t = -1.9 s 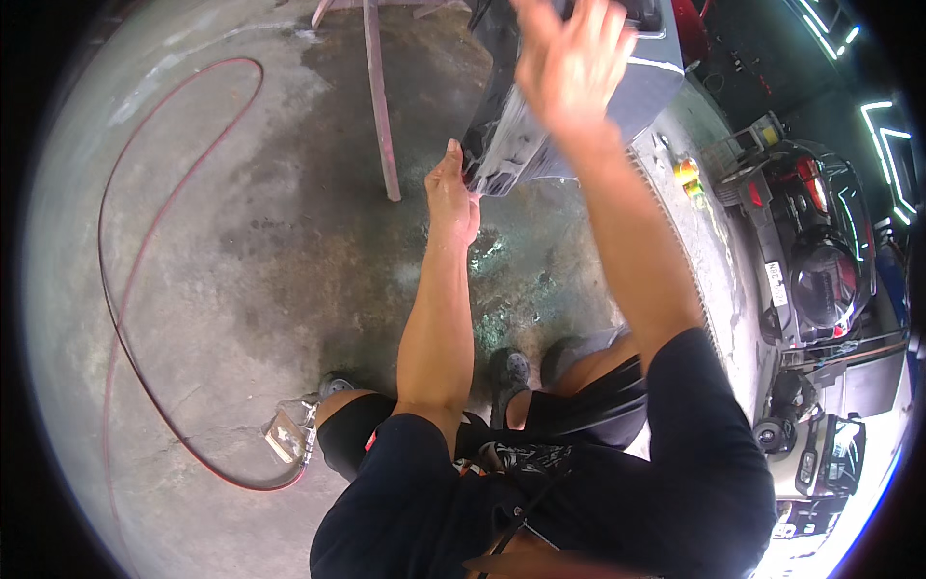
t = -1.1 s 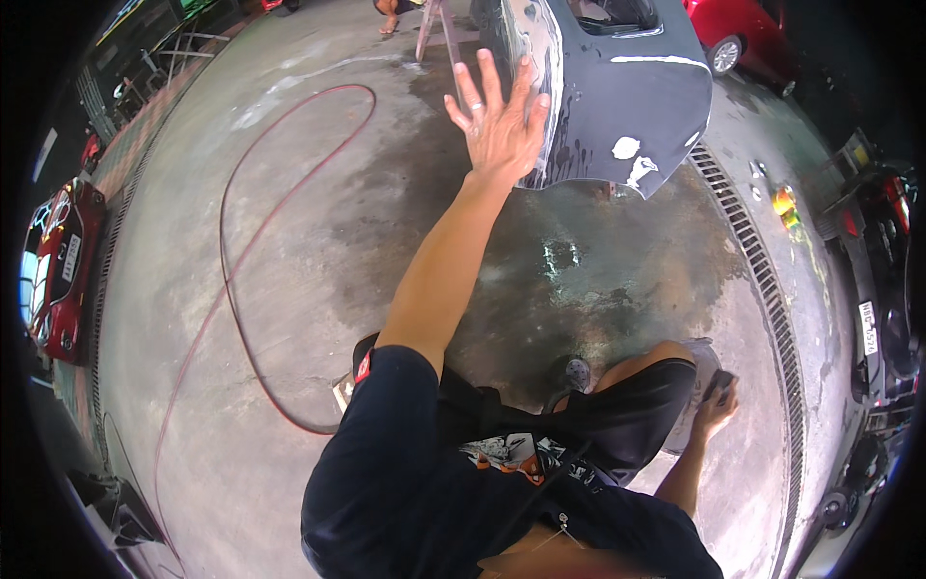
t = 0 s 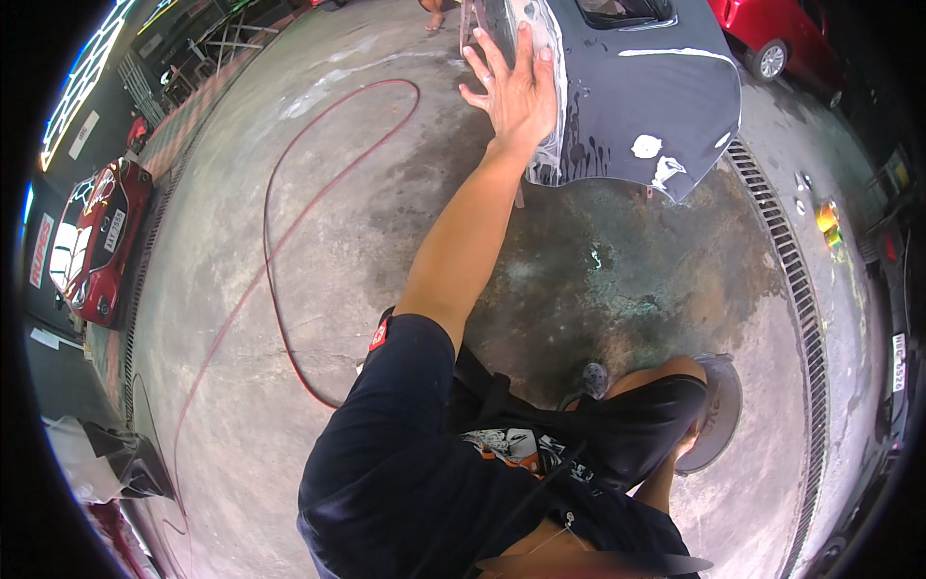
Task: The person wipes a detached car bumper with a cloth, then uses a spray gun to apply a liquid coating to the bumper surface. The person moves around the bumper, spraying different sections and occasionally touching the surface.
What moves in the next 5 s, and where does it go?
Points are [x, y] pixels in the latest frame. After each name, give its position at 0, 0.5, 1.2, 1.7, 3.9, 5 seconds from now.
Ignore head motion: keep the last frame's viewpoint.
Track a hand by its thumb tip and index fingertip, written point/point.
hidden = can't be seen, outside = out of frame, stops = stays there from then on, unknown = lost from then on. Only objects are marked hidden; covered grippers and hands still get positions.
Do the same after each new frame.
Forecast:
yellow-green cloth: hidden [665, 391] [651, 386] [709, 396] [734, 398] [735, 399]
left hand: [549, 56]/[523, 28] [506, 102]/[474, 78] [610, 274]/[609, 238] [748, 340]/[756, 320] [735, 366]/[737, 390] [733, 379]/[725, 388]
right hand: [683, 422]/[694, 411] [695, 428]/[702, 428] [649, 391]/[657, 391] [707, 398]/[702, 400] [722, 405]/[727, 399] [735, 391]/[742, 392]

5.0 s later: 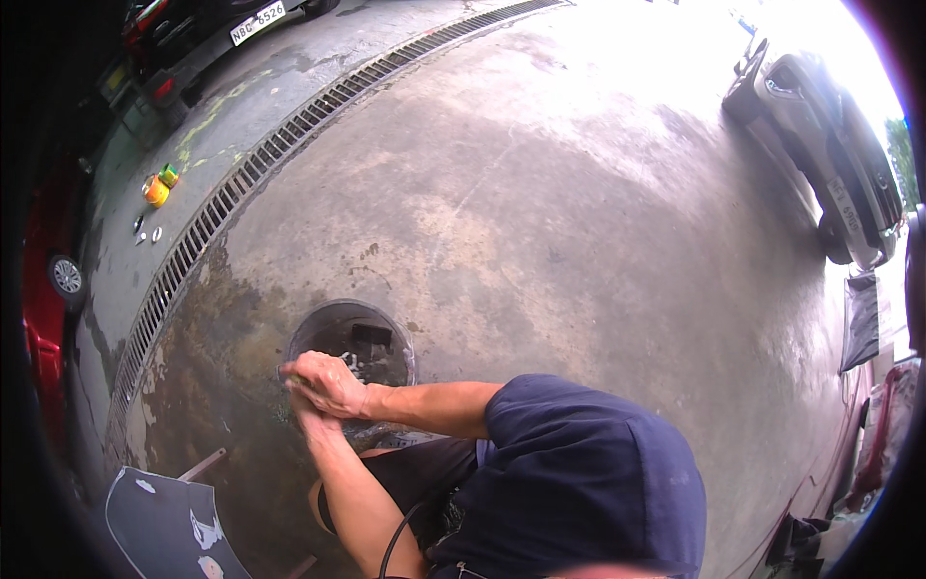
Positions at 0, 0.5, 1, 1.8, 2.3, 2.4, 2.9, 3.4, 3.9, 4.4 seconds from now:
yellow-green cloth: [299, 379] [315, 377] [300, 462] outside outside outside outside hidden hidden hidden
left hand: [289, 369]/[305, 364] [327, 361]/[323, 371] [387, 337]/[382, 340] outside/[289, 576] [343, 575]/[324, 568] [337, 574]/[324, 568] outside outside/[274, 571] outside outside
right hand: [293, 387]/[289, 372] [355, 459]/[355, 431] [398, 414]/[382, 406] [297, 563]/[281, 554] outside outside outside unknown

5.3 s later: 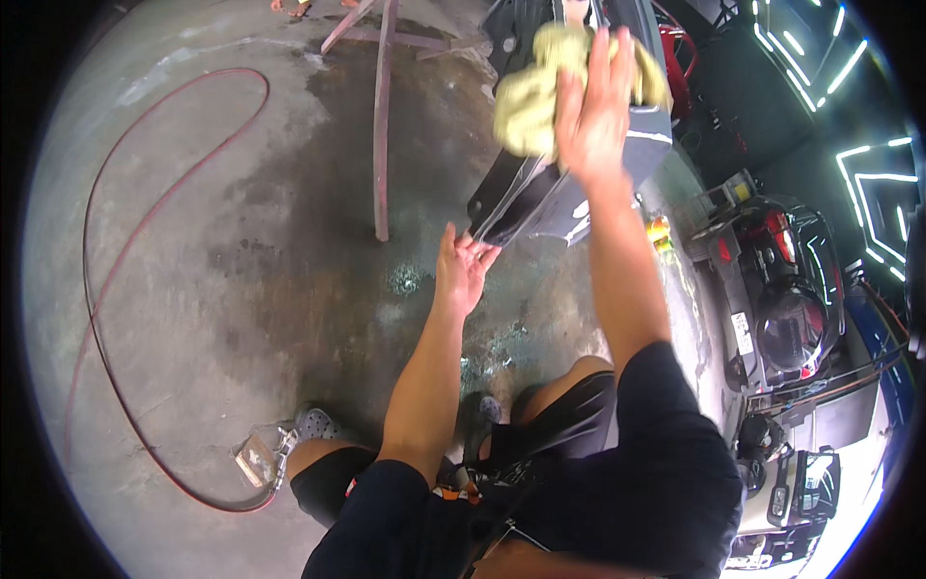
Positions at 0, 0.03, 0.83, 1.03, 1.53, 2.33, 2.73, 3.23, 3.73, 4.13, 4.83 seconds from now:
yellow-green cloth: [557, 91] [559, 81] [577, 229] [625, 118] [532, 168] [563, 96] [540, 17] [547, 45] [546, 199] [547, 166] [449, 235]
left hand: [446, 223]/[476, 223] [443, 222]/[473, 224] [416, 220]/[467, 229] [420, 223]/[466, 237] [413, 229]/[470, 221] [436, 217]/[464, 231] [431, 215]/[464, 226] [422, 221]/[464, 227] [424, 217]/[459, 227] [423, 215]/[458, 225] [341, 241]/[356, 236]
right hand: [551, 105]/[593, 62] [556, 80]/[594, 40] [600, 226]/[629, 216] [622, 131]/[654, 121] [528, 185]/[513, 163] [546, 133]/[538, 105] outside [546, 71]/[542, 47] [549, 203]/[574, 193] [535, 189]/[557, 164] [488, 228]/[468, 207]

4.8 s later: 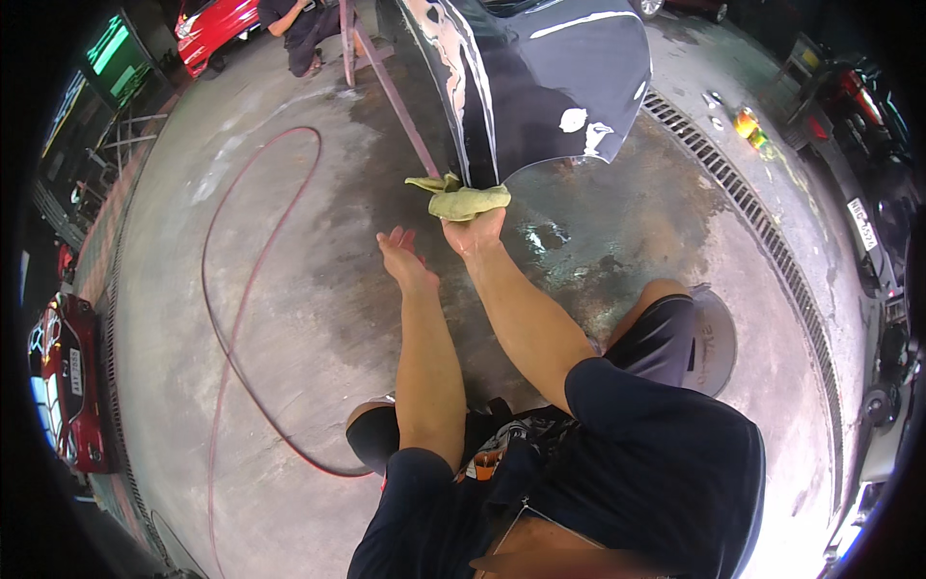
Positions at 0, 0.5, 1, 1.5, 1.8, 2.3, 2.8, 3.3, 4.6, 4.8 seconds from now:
yellow-green cloth: [466, 200] [458, 224] [487, 265] [547, 312] [530, 306] [655, 269] hidden hidden hidden hidden
metal spray gun: [397, 413] [397, 413] [397, 413] [397, 413] [397, 413] [397, 413] [397, 413] [384, 390] outside outside
red air hose: [239, 373] [239, 373] [239, 373] [239, 373] [239, 373] [239, 373] [309, 464] [293, 445] [382, 292] [386, 294]
left hand: [379, 235]/[400, 227] [376, 246]/[365, 241] [516, 301]/[500, 279] [520, 334]/[520, 312] [532, 303]/[543, 287] [627, 379]/[633, 351] [398, 435]/[390, 430] [392, 414]/[382, 409] [610, 296]/[600, 291] [633, 317]/[626, 300]
right hand: [499, 181]/[474, 170] [470, 206]/[449, 205] [526, 239]/[492, 249] [551, 296]/[538, 293] [559, 313]/[552, 284] [688, 267]/[685, 244] [730, 283]/[745, 273] [697, 214]/[698, 195] outside outside

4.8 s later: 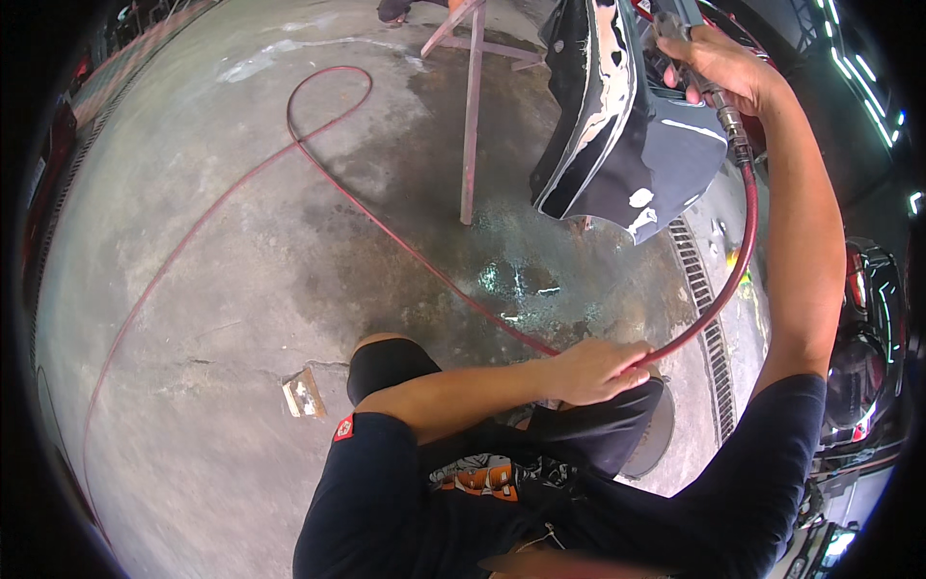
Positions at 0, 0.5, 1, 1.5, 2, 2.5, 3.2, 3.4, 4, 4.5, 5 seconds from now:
metal spray gun: [677, 41] [672, 32] [660, 102] [677, 51] [686, 44] [662, 109] [633, 155] [622, 192] [694, 136] [676, 176] [673, 235]
red air hose: [427, 265] [424, 275] [420, 290] [430, 291] [423, 289] [423, 290] [428, 278] [434, 274] [432, 250] [434, 247] [448, 245]
left hand: [644, 375]/[638, 360] [648, 389]/[669, 361] [622, 406]/[650, 379] [618, 395]/[628, 375] [616, 391]/[628, 369] [603, 412]/[632, 390] [559, 377]/[576, 354] [542, 334]/[551, 305] [539, 332]/[546, 300] [536, 329]/[542, 298] [520, 326]/[529, 292]
right hand: [662, 40]/[665, 51] [655, 44]/[670, 71] [646, 111]/[669, 133] [664, 63]/[680, 92] [665, 53]/[680, 85] [648, 120]/[667, 147] [629, 170]/[628, 173] [619, 198]/[622, 207] [681, 137]/[677, 169] [663, 182]/[661, 195] [664, 226]/[647, 241]

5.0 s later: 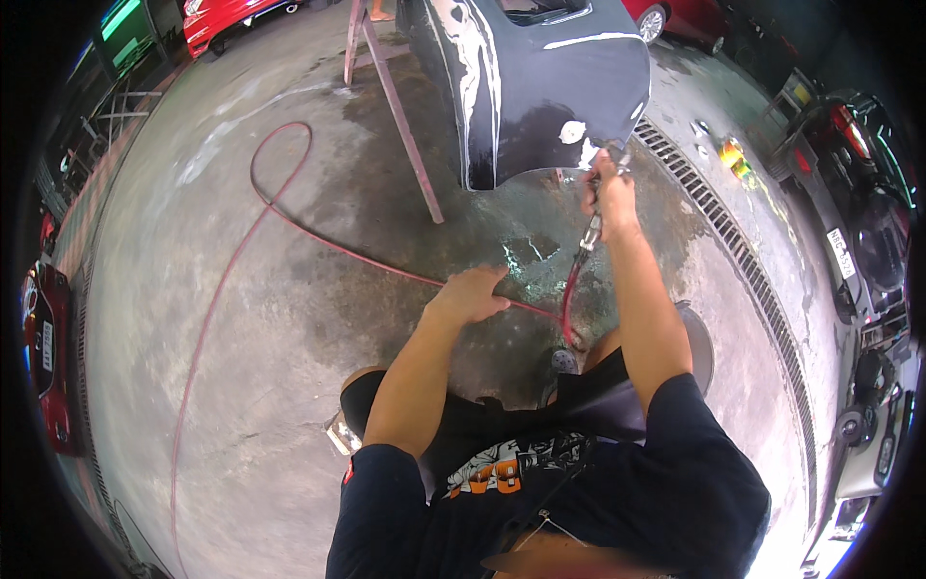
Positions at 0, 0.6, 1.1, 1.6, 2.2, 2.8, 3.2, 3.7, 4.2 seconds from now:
metal spray gun: [613, 158] [614, 160] [610, 158] [595, 149] [591, 140] [570, 169] [549, 168] [585, 186] [607, 185]
red air hose: [379, 263] [390, 253] [390, 252] [391, 251] [397, 250] stops
left hand: [503, 305]/[503, 269] [509, 326]/[511, 288] [505, 321]/[509, 282] [505, 319]/[507, 281] [506, 318]/[507, 281] [503, 318]/[504, 281] [492, 300]/[488, 263] stops
right hand: [602, 152]/[592, 174] [593, 158]/[595, 169] [580, 166]/[586, 173] [569, 160]/[574, 172] [567, 151]/[577, 165] [542, 181]/[555, 196] [522, 183]/[534, 194] [559, 191]/[561, 200] [581, 182]/[586, 192]

